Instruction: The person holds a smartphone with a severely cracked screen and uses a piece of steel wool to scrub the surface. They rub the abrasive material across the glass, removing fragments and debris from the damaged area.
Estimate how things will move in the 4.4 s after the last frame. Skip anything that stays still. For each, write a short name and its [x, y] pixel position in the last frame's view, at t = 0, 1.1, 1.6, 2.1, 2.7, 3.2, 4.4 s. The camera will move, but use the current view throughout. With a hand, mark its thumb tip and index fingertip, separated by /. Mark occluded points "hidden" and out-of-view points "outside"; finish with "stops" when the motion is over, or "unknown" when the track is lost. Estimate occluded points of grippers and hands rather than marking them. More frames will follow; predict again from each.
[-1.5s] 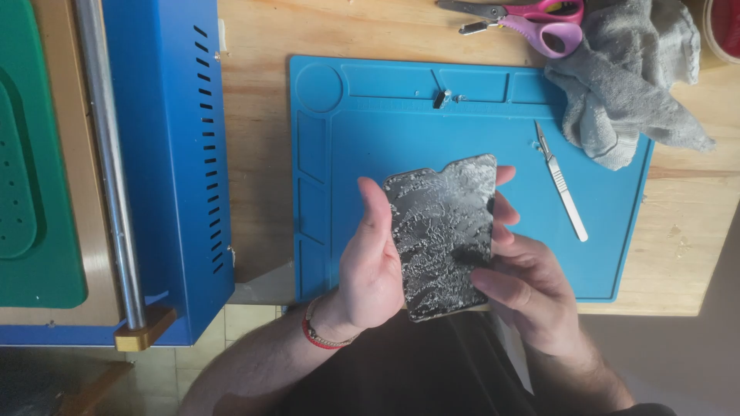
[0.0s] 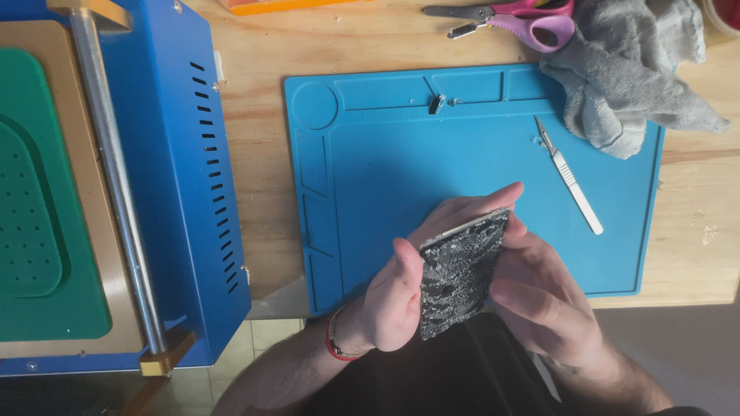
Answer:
black smartphone with flaky, damaged screen: [458, 273] [458, 272] [457, 272] [455, 275] [452, 271] [447, 255] [453, 258]
left hand: [398, 247]/[510, 205] [424, 238]/[501, 198] [421, 233]/[502, 196] [416, 225]/[494, 191] [415, 222]/[496, 186] [397, 186]/[484, 157] [408, 191]/[488, 159]
right hand: [497, 288]/[476, 227] [445, 267]/[440, 242] [448, 275]/[440, 255] [429, 274]/[432, 253] [438, 245]/[425, 233] [434, 228]/[419, 220] [453, 227]/[430, 223]

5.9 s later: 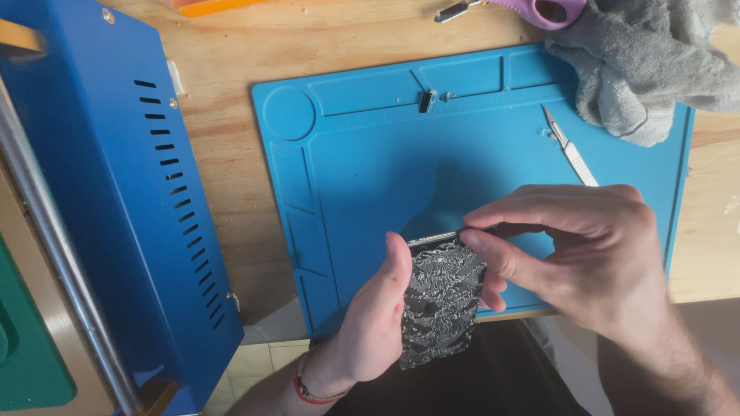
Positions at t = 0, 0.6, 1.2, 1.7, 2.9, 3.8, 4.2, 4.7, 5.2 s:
black smartphone with flaky, damaged screen: [442, 296] [448, 294] [452, 280] [450, 280] [446, 279] [440, 283] stops
left hand: [391, 233]/[495, 284] [381, 238]/[498, 265] [386, 243]/[476, 240] [375, 235]/[458, 226] [365, 227]/[455, 209] [379, 277]/[357, 242] [392, 287]/[355, 249] [397, 280]/[367, 226] [387, 281]/[354, 241]
right hand: [462, 243]/[467, 232] [475, 245]/[475, 212] [466, 247]/[436, 233] [466, 245]/[435, 242] [471, 238]/[420, 234] [501, 225]/[424, 245] [491, 229]/[419, 248] [501, 244]/[423, 250] [484, 257]/[421, 243]

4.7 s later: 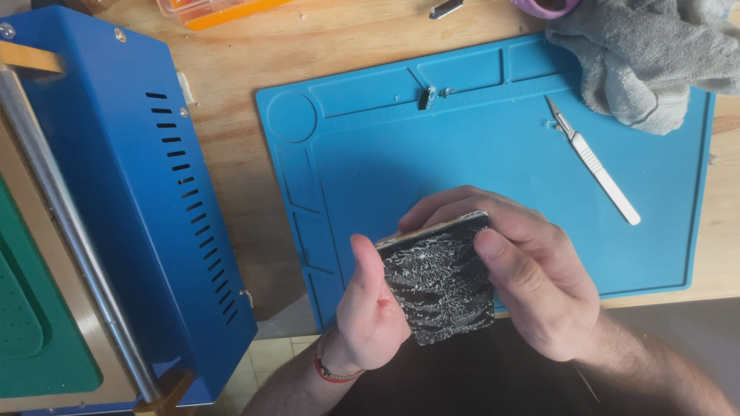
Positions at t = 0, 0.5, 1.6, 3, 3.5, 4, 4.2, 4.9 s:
black smartphone with flaky, damaged screen: [439, 278] [439, 281] [451, 281] [455, 280] [466, 275] [461, 277] [461, 272] [460, 270]
left hand: [403, 276]/[371, 223] [394, 277]/[359, 238] [400, 271]/[402, 222] [384, 226]/[472, 220] [419, 270]/[428, 224] [411, 267]/[398, 221] [413, 273]/[399, 235] [423, 273]/[403, 230]
right hand: [490, 238]/[420, 245] [475, 251]/[417, 238] [473, 254]/[440, 244] [451, 253]/[436, 237] [458, 248]/[460, 239] [455, 265]/[449, 240] [431, 253]/[447, 228] [429, 272]/[459, 239]

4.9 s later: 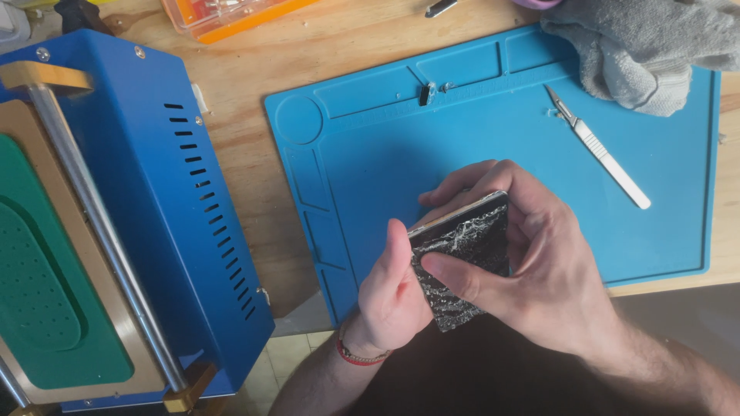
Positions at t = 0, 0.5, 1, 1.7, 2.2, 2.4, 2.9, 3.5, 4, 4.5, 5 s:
black smartphone with flaky, damaged screen: [461, 260] [464, 257] [467, 257] [463, 248] [467, 242] [462, 243] [439, 246] [453, 254] [443, 247] [442, 252] [451, 253]
left hand: [427, 265]/[405, 224] [401, 215]/[476, 200] [407, 224]/[490, 195] [395, 196]/[479, 177] [429, 251]/[402, 225] [385, 199]/[477, 179] [327, 220]/[476, 184] [350, 253]/[495, 203] [340, 228]/[482, 198] [340, 224]/[481, 196] [354, 244]/[490, 216]
right hand: [429, 261]/[457, 228] [426, 257]/[465, 230] [421, 266]/[472, 229] [434, 249]/[456, 207] [430, 236]/[476, 213] [453, 240]/[467, 206] [557, 205]/[521, 193] [414, 247]/[400, 250] [425, 237]/[388, 229] [431, 230]/[384, 223] [435, 225]/[391, 248]

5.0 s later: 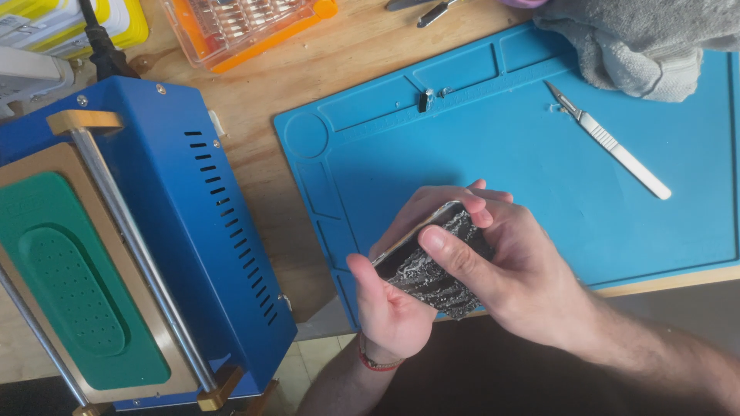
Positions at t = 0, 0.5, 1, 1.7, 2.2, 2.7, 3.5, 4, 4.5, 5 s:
black smartphone with flaky, damaged screen: [441, 260] [437, 264] [435, 268] [434, 270] [430, 271] [430, 275] [424, 281] [439, 258] [443, 261] [443, 266]
left hand: [348, 256]/[477, 222] [333, 252]/[475, 224] [335, 260]/[472, 223] [335, 265]/[475, 220] [324, 264]/[465, 218] [316, 255]/[459, 219] [300, 258]/[439, 220] [426, 246]/[465, 197] [452, 245]/[452, 198] [353, 250]/[469, 202]
right hand: [421, 234]/[387, 256] [437, 278]/[382, 253] [428, 235]/[381, 264] [451, 226]/[381, 260] [452, 226]/[417, 267] [468, 242]/[421, 212] [474, 290]/[408, 228] [473, 262]/[434, 244] [471, 235]/[427, 242] [475, 230]/[428, 244]

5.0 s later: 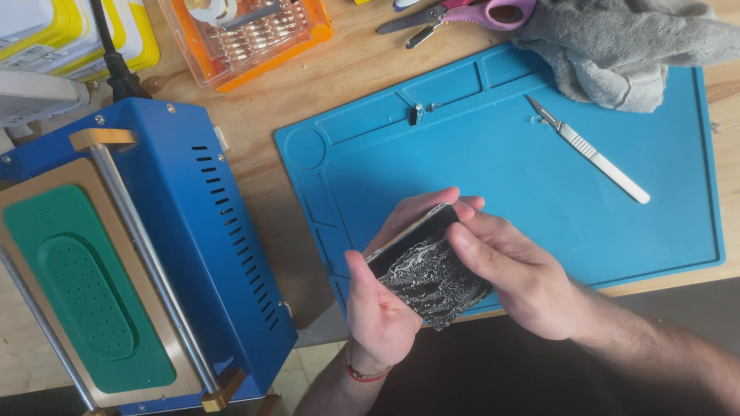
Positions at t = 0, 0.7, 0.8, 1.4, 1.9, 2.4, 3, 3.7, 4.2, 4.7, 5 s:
black smartphone with flaky, damaged screen: [430, 266] [424, 268] [420, 268] [425, 274] [425, 285] [428, 284] [430, 282] [430, 280] [437, 280] [441, 279] [443, 277]
left hand: [345, 251]/[452, 205] [335, 241]/[447, 199] [334, 245]/[446, 195] [341, 252]/[461, 213] [335, 240]/[456, 214] [335, 240]/[459, 215] [340, 245]/[459, 218] [340, 244]/[460, 221] [359, 258]/[481, 227] [366, 256]/[483, 217] [371, 254]/[482, 211]
right hand: [458, 232]/[417, 247] [449, 234]/[438, 276] [435, 234]/[453, 268] [460, 239]/[450, 269] [460, 271]/[435, 228] [485, 284]/[472, 244] [458, 291]/[467, 214] [445, 269]/[506, 284] [448, 280]/[430, 259] [431, 268]/[418, 260] [431, 261]/[421, 256]

